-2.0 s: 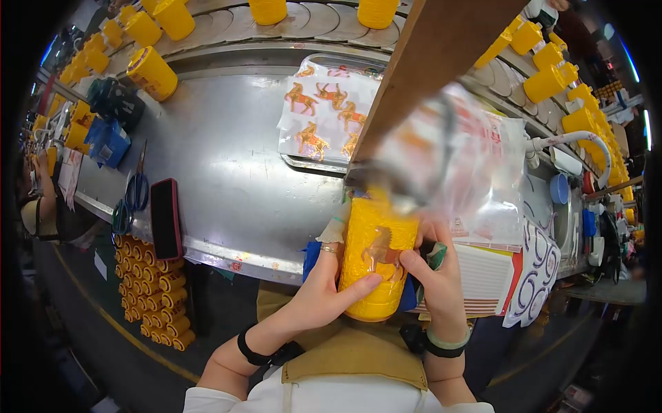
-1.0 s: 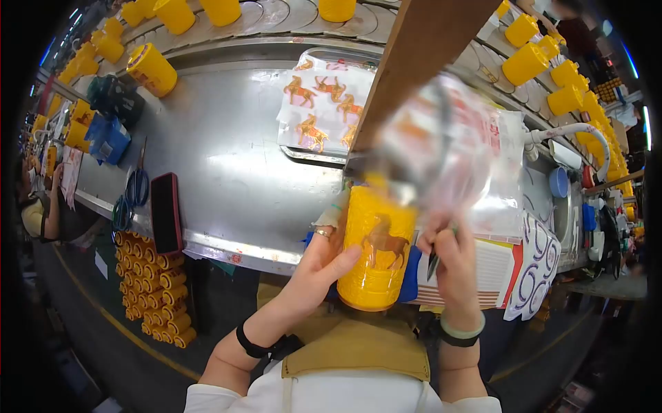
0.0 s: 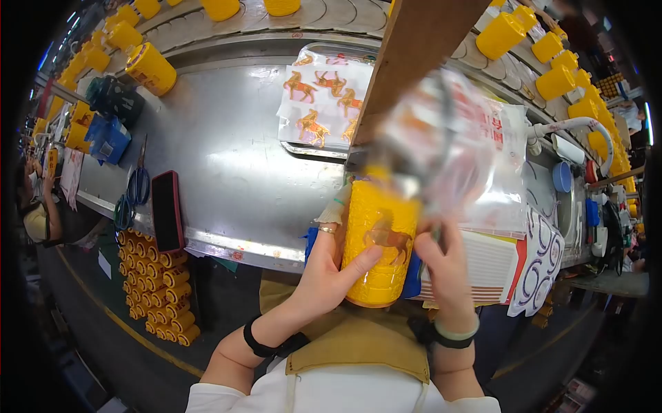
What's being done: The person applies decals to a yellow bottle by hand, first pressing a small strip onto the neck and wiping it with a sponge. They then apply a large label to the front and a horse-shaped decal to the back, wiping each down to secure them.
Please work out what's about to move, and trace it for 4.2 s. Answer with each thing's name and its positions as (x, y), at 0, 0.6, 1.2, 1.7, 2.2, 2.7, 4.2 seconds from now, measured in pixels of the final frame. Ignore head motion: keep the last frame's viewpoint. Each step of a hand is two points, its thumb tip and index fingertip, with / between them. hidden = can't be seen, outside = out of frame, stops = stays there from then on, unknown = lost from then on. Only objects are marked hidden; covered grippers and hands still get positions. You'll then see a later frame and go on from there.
green and black squeegee: (438, 237) (391, 233) (442, 233) (428, 230) (440, 228) (442, 247) (456, 204)
left hand: (379, 250)/(356, 192) (379, 270)/(344, 194) (386, 288)/(379, 230) (386, 285)/(379, 230) (388, 289)/(386, 233) (386, 295)/(389, 233) (384, 317)/(337, 209)
right hand: (412, 233)/(422, 211) (415, 263)/(408, 243) (448, 225)/(453, 207) (393, 230)/(421, 210) (417, 220)/(425, 210) (428, 227)/(423, 224) (455, 208)/(470, 178)

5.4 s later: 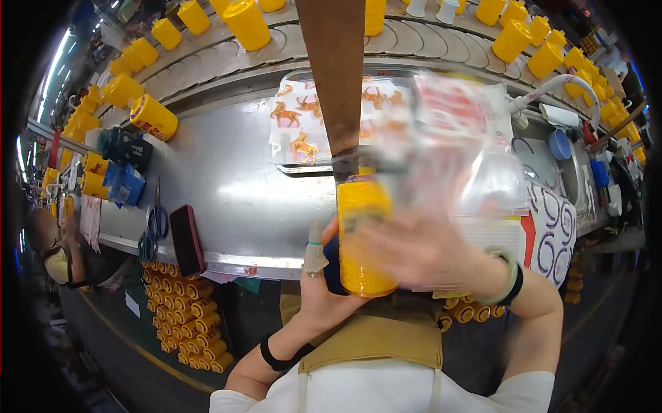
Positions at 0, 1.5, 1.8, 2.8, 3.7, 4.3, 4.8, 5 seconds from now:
green and black squeegee: (364, 221) (422, 235) (401, 247) hidden hidden hidden (404, 290) (403, 278)
left hand: (386, 288)/(338, 217) (400, 301)/(393, 225) (382, 282)/(361, 223) (378, 281)/(346, 219) (383, 285)/(345, 219) (384, 279)/(355, 215) (374, 284)/(341, 221) (371, 287)/(338, 217)
right hand: (374, 252)/(364, 240) (436, 220)/(437, 207) (415, 227)/(419, 210) (497, 210)/(491, 195) (562, 271)/(559, 284) (569, 240)/(570, 243) (385, 287)/(389, 280) (382, 275)/(384, 266)

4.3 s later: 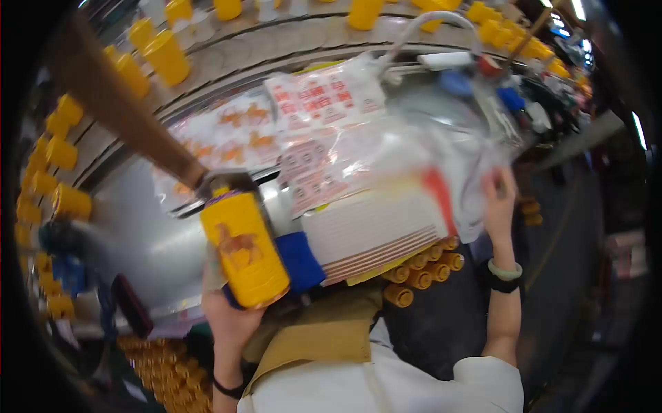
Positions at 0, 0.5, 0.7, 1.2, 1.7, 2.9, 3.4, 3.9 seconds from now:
green and black squeegee: hidden (278, 293) (272, 283) (293, 267) (292, 268) (294, 268) (294, 267) hidden
left hand: (274, 286)/(218, 238) (270, 293)/(215, 246) (257, 297)/(207, 245) (239, 282)/(209, 242) (239, 274)/(206, 240) (241, 287)/(210, 246) stops
right hand: (479, 176)/(483, 178) (263, 295)/(259, 288) (257, 284)/(250, 277) (262, 274)/(272, 265) stops

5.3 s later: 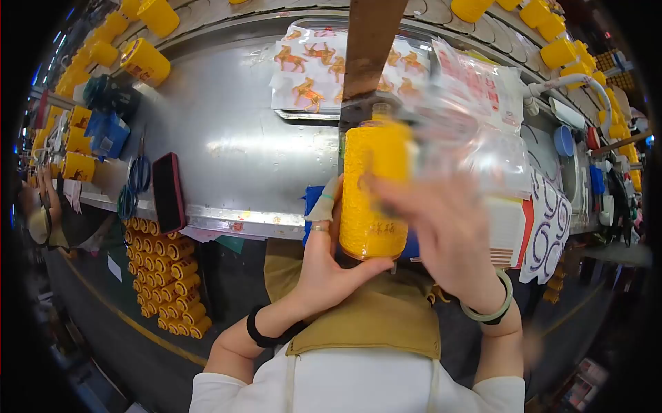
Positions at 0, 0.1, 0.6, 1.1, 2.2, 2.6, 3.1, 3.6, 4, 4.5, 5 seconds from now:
green and black squeegee: (389, 209) (421, 197) (411, 252) (410, 254) (420, 245) (420, 245) (438, 151) (374, 157) (357, 253) (475, 148) (463, 221)
small gold text decal: (384, 227) (381, 228) (382, 227) hidden (372, 229) (381, 227) (378, 227) (390, 227) (380, 227) (367, 227) (355, 226)
left hand: (387, 257)/(344, 184) (385, 264)/(339, 191) (369, 247)/(365, 215) (372, 248)/(365, 219) (372, 250)/(391, 225) (359, 252)/(366, 227) (369, 247)/(336, 193) (376, 252)/(324, 187) (367, 247)/(321, 186) (368, 259)/(332, 177) (373, 184)/(364, 170)
right hand: (403, 216)/(390, 193) (433, 199)/(427, 182) (421, 234)/(427, 224) (421, 234)/(423, 227) (437, 228)/(436, 223) (435, 223)/(435, 212) (447, 160)/(453, 125) (394, 159)/(398, 135) (387, 253)/(377, 249) (485, 141)/(496, 126) (465, 199)/(470, 171)

